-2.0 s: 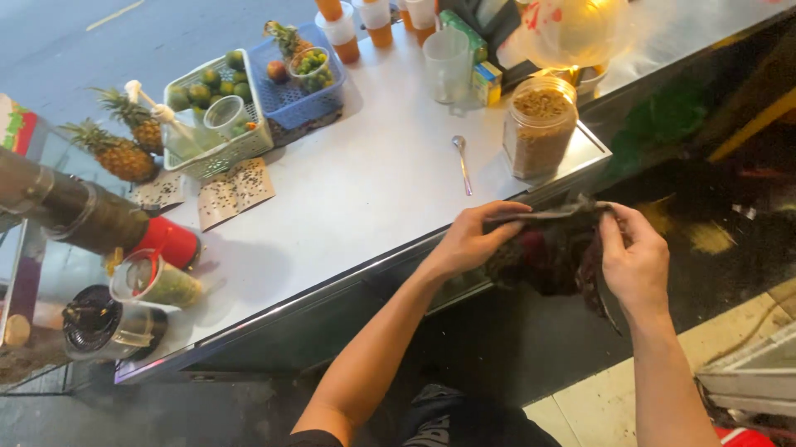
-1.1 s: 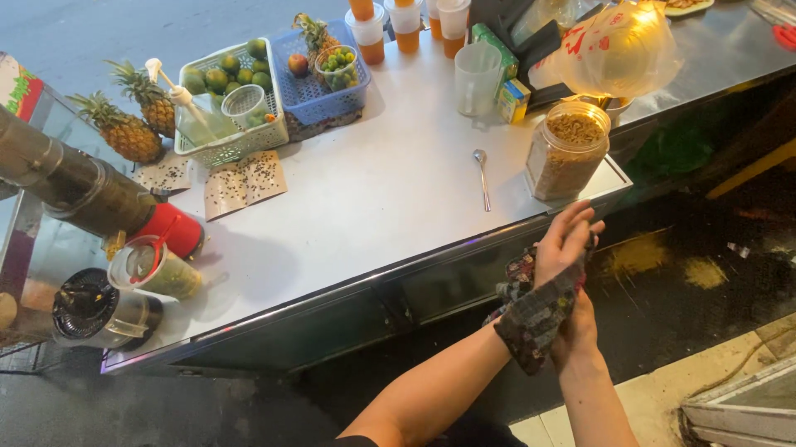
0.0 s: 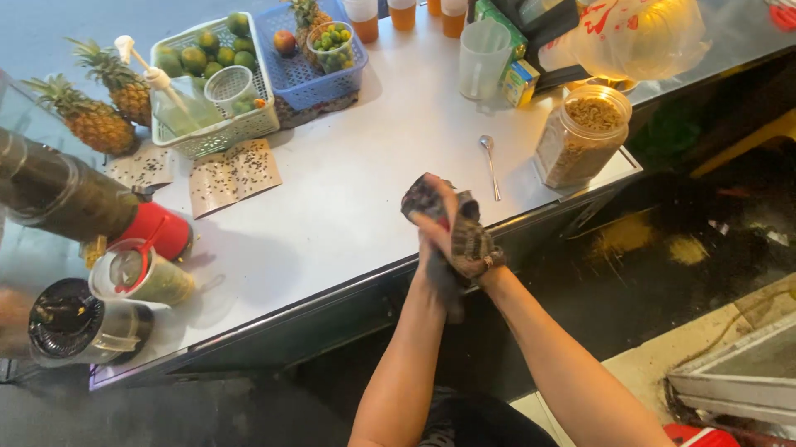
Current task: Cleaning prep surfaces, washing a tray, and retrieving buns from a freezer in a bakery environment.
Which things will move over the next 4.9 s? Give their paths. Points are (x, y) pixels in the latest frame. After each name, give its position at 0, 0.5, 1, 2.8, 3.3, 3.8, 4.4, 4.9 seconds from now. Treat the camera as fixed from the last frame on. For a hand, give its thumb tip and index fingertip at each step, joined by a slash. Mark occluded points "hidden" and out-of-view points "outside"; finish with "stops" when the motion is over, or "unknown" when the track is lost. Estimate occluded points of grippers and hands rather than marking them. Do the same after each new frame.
dark checkered cloth: (450, 236) (423, 232) (379, 185) hidden hidden hidden hidden hidden
long metal spoon: (491, 165) (491, 165) (478, 155) hidden hidden hidden hidden hidden
left hand: (439, 205)/(457, 193) (423, 209)/(426, 212) (406, 198)/(384, 187) unknown
right hand: (421, 219)/(433, 176) (403, 219)/(407, 200) (484, 179)/(501, 175) outside outside unknown

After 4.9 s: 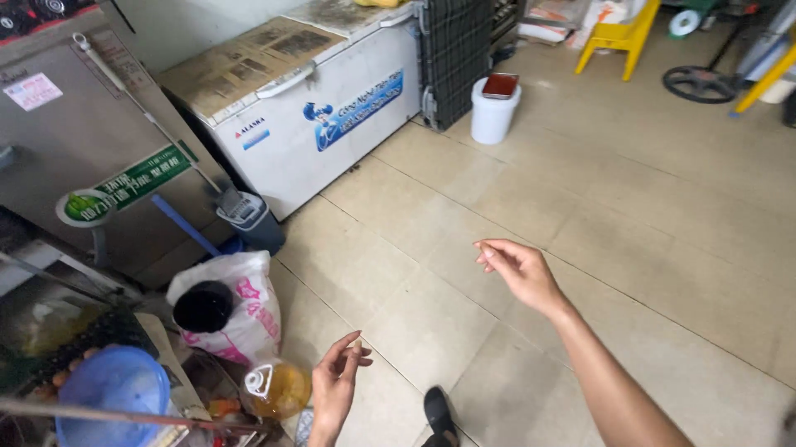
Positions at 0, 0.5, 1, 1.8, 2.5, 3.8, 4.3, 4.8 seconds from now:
yellow plastic bag of bread rolls: (379, 3) (379, 3) (379, 3) (379, 3) outside (203, 70) stops
left hand: (361, 349)/(362, 334) (375, 152)/(342, 152) (359, 119)/(340, 118) (318, 39)/(320, 43) (308, 26)/(306, 31) unknown
right hand: (490, 251)/(480, 246) (487, 97)/(480, 101) (426, 33)/(420, 39) outside outside outside outside outside

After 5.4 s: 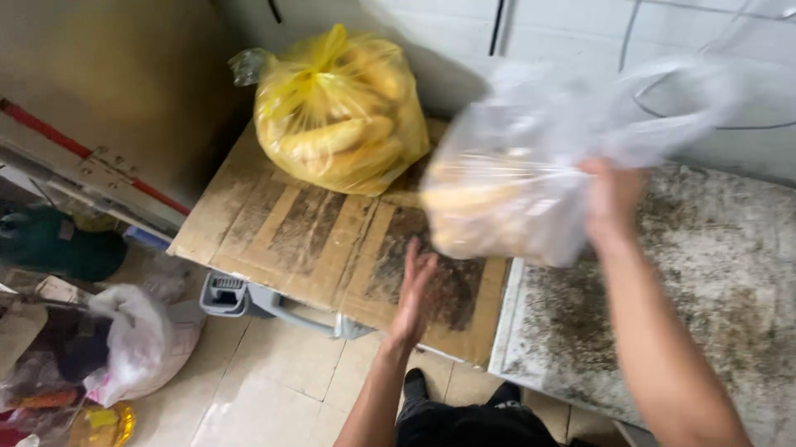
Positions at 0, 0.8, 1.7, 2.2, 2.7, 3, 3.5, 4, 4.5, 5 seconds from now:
clear plastic bag of bread rolls: (516, 192) (404, 204) stops
stained white freezer lid: (665, 292) (708, 316) hidden hidden (579, 106) stops
stacked wire racks of white buns: hidden hidden (680, 315) (680, 315) (680, 315) (680, 315) (666, 321) (660, 321) (661, 322) (662, 310)
left hand: (435, 264)/(422, 241) (420, 277)/(430, 275) (499, 253)/(505, 253) (626, 265)/(622, 266) (646, 258)/(647, 267) (589, 291)/(585, 297) (592, 290)/(596, 302) (583, 288)/(598, 306) (584, 291)/(598, 306) (587, 281)/(598, 295)
right hand: (584, 164)/(585, 173) (685, 422)/outside unknown

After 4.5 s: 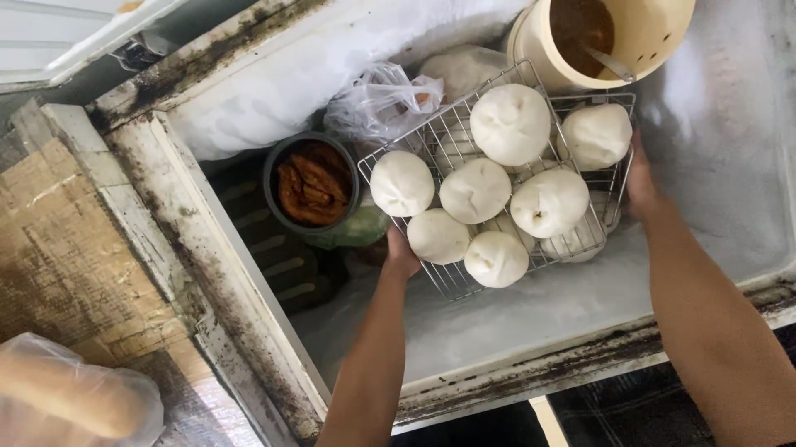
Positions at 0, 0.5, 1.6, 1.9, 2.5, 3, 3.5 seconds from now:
stacked wire racks of white buns: (494, 186) (480, 188) (348, 411) outside outside outside outside
left hand: (397, 209)/(426, 206) (382, 217)/(410, 212) outside outside outside outside outside
right hand: (638, 129)/(609, 135) (635, 133)/(611, 134) (493, 171)/(455, 182) outside outside outside outside

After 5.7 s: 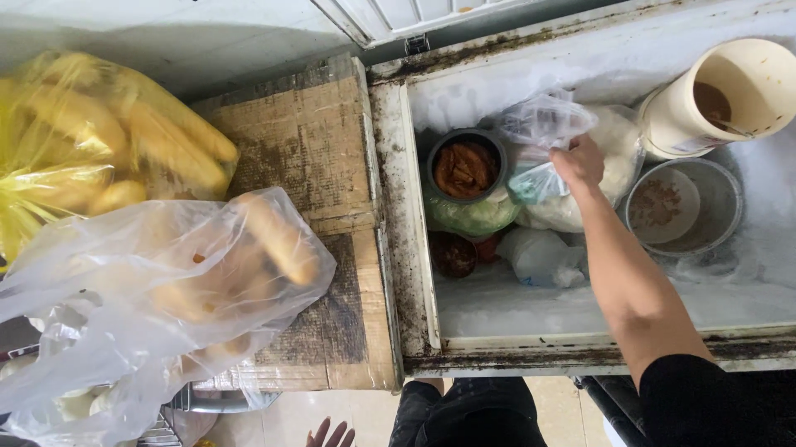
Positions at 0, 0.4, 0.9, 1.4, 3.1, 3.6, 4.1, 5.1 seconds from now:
stained white freezer lid: (417, 15) (417, 15) (417, 15) (417, 15) outside (487, 209) (483, 218) hidden
small knotted bag with pink and green contents: (542, 159) (553, 193) (535, 242) (345, 380) (251, 399) (276, 371) outside outside
left hand: (309, 425)/(330, 407) (313, 421)/(330, 408) (340, 402)/(346, 380) (315, 427)/(325, 389) (264, 427)/(228, 419) (292, 362)/(269, 355) (224, 446)/(241, 442) outside
right hand: (550, 153)/(567, 146) (558, 184)/(570, 177) (552, 232)/(556, 227) (374, 352)/(371, 335) (703, 283)/(728, 242) (595, 363)/(596, 316) (537, 348)/(540, 311) outside

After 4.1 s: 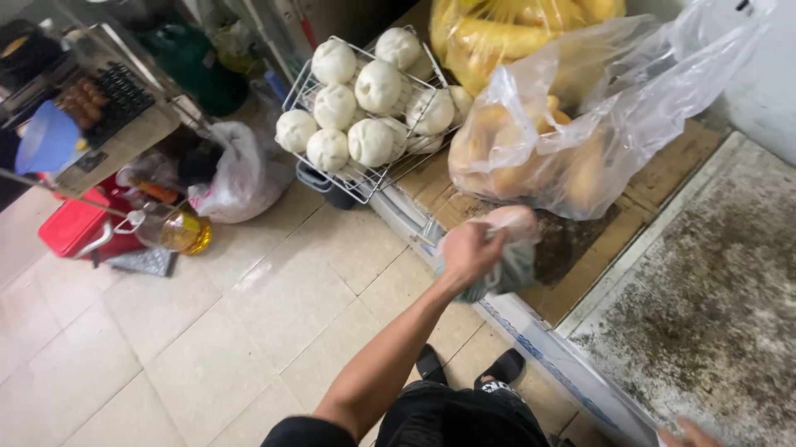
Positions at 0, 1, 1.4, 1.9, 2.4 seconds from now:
small knotted bag with pink and green contents: (491, 255) (152, 376) outside outside outside
left hand: (502, 231)/(489, 242) (149, 384)/(170, 367) outside/(15, 397) outside outside
right hand: (650, 413)/(661, 396) (107, 363)/(99, 363) outside outside outside

